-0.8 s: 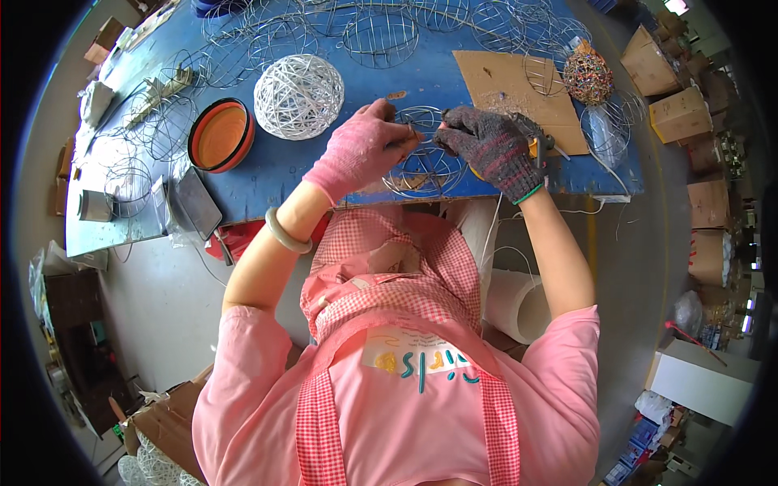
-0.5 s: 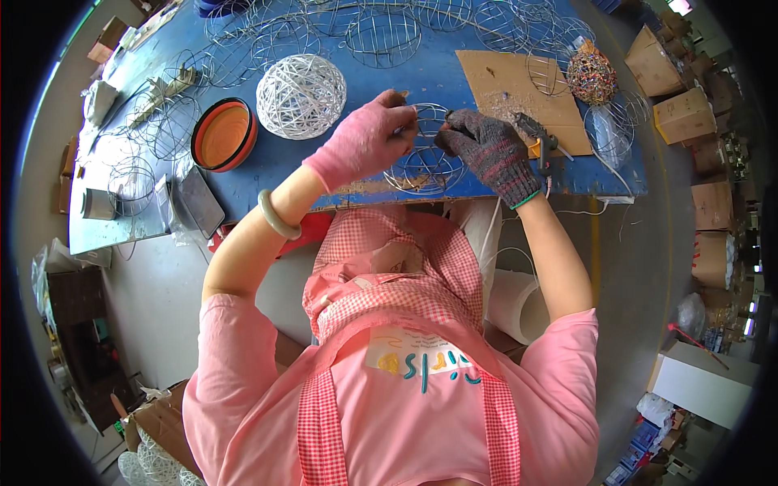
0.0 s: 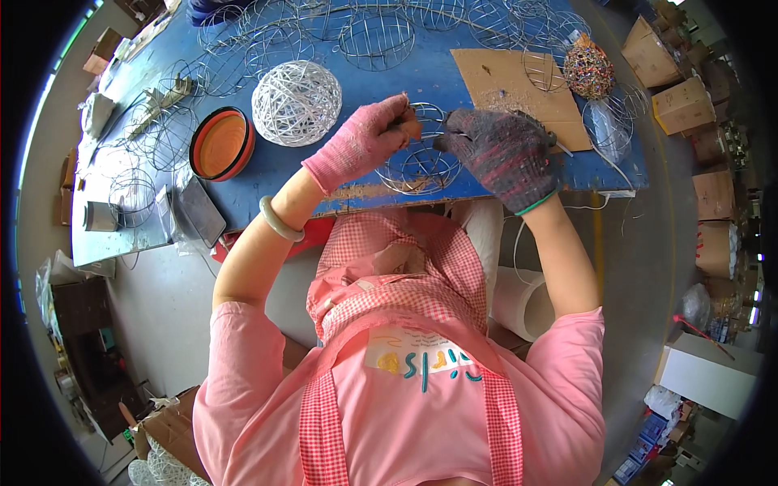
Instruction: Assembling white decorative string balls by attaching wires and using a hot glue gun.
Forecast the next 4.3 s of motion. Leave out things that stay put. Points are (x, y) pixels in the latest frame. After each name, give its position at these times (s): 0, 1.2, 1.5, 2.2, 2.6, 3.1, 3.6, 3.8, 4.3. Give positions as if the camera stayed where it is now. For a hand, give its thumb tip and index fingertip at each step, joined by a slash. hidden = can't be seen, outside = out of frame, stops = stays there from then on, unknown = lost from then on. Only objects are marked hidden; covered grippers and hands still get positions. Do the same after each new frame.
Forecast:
bare wire ball frame: (418, 149) (424, 145) (410, 157) (402, 183) (398, 183) (398, 181) (399, 183) stops
yellow-handled scissors: hidden (477, 142) (489, 127) (439, 215) stops
length of white string: (518, 241) (415, 205) (411, 223) (396, 228) (386, 226) (383, 227) (384, 228) stops
left hand: (418, 133)/(416, 134) (398, 148)/(401, 141) (381, 157)/(391, 145) (369, 176)/(372, 180) (366, 178)/(371, 184) (368, 172)/(372, 179) (369, 176)/(377, 182) (370, 178)/(375, 184) (373, 183)/(377, 188)
right hand: (448, 141)/(457, 133) (489, 151)/(502, 143) (497, 149)/(505, 140) (453, 230)/(461, 212) (454, 230)/(466, 205) (450, 233)/(461, 202) (454, 235)/(461, 189) (459, 233)/(465, 191) (460, 239)/(467, 201)

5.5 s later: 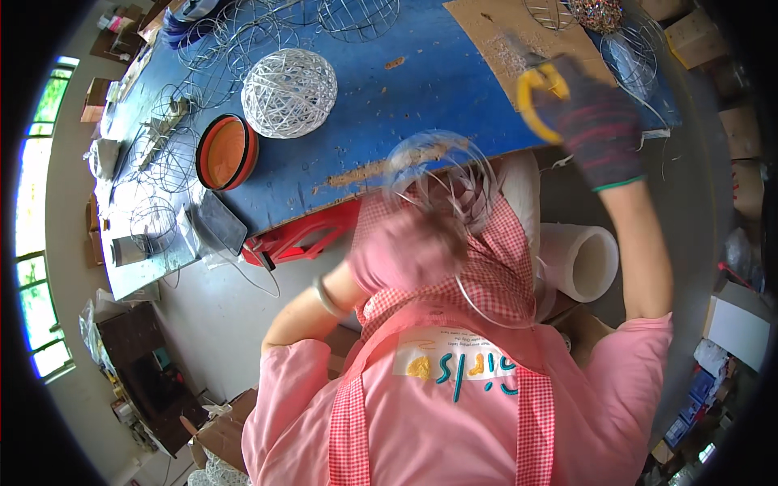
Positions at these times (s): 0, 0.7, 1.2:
bare wire ball frame: (440, 185) (443, 214) (397, 132)
yellow-handled scissors: (532, 85) (477, 194) (456, 140)
length of white string: (477, 310) (432, 273) (403, 218)
left hand: (441, 239)/(451, 229) (425, 208)/(428, 208) (412, 148)/(406, 145)
right hand: (544, 108)/(558, 81) (487, 206)/(484, 194) (461, 142)/(457, 142)

